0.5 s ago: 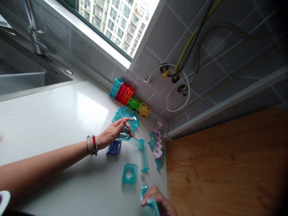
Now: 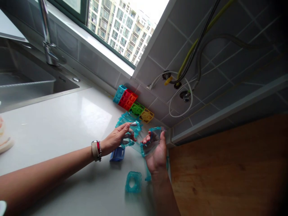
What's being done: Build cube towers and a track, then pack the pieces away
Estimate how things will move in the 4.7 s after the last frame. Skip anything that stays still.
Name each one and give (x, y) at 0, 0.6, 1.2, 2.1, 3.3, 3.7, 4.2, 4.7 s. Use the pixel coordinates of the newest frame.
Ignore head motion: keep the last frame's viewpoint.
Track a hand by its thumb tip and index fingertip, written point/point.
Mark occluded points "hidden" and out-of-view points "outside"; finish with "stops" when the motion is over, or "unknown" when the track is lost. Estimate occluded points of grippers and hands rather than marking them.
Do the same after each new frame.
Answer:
curved translucent teal track piece: (151, 140) (147, 130) (151, 126) (134, 137) (133, 138) (135, 135) stops
left hand: (131, 124)/(136, 125) (129, 122)/(134, 125) (130, 123)/(135, 127) (132, 124)/(134, 128) (134, 129)/(137, 129) (134, 131)/(136, 130) (133, 130)/(137, 129) (132, 127)/(135, 129)
right hand: (166, 131)/(152, 134) (156, 121)/(150, 121) (151, 123)/(152, 121) (138, 143)/(126, 144) (137, 137)/(131, 135) (145, 131)/(145, 125) (144, 131)/(141, 131) (134, 149)/(136, 139)

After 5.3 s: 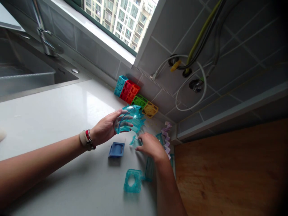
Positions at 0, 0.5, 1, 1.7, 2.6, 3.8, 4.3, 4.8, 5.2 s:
curved translucent teal track piece: (126, 120) (129, 125) (135, 120) (135, 122) (134, 121) (127, 118) (127, 118) (128, 118) (129, 119)
curved translucent teal track piece: (130, 118) (133, 122) (138, 122) (138, 123) (138, 120) (130, 117) (129, 117) (130, 116) (131, 118)
left hand: (125, 110)/(131, 113) (135, 129)/(134, 120) (130, 125)/(133, 120) (129, 124)/(133, 123) (129, 123)/(131, 116) (123, 108)/(125, 106) (125, 109)/(124, 106) (125, 110)/(125, 107) (125, 112)/(123, 106)
right hand: (136, 149)/(138, 142) (140, 119)/(139, 114) (135, 125)/(143, 110) (134, 127)/(139, 117) (160, 116)/(152, 116) (140, 122)/(143, 112) (142, 122)/(142, 119) (144, 122)/(144, 121) (144, 122)/(144, 121)

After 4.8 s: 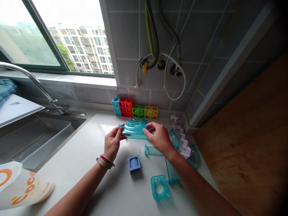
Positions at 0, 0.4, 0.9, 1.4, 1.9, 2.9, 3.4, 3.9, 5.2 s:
curved translucent teal track piece: (132, 131) (134, 132) (127, 141) (132, 146) (131, 149) (135, 143) stops
curved translucent teal track piece: (133, 130) (135, 130) (128, 143) (132, 148) (131, 152) (135, 146) stops
left hand: (124, 128)/(125, 124) (125, 129)/(123, 124) (114, 142)/(115, 136) (119, 147)/(120, 142) (120, 150)/(122, 140) (118, 148)/(121, 146) (120, 149)/(121, 146) (120, 149)/(121, 145) (121, 152)/(124, 149)
right hand: (144, 129)/(145, 128) (144, 129)/(145, 128) (139, 145)/(140, 139) (145, 158)/(146, 149) (140, 151)/(139, 149) (132, 146)/(142, 152) unknown

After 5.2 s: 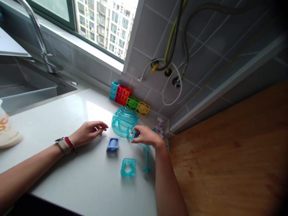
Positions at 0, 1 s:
left hand: (105, 130)/(108, 129) (151, 172)/(152, 163)

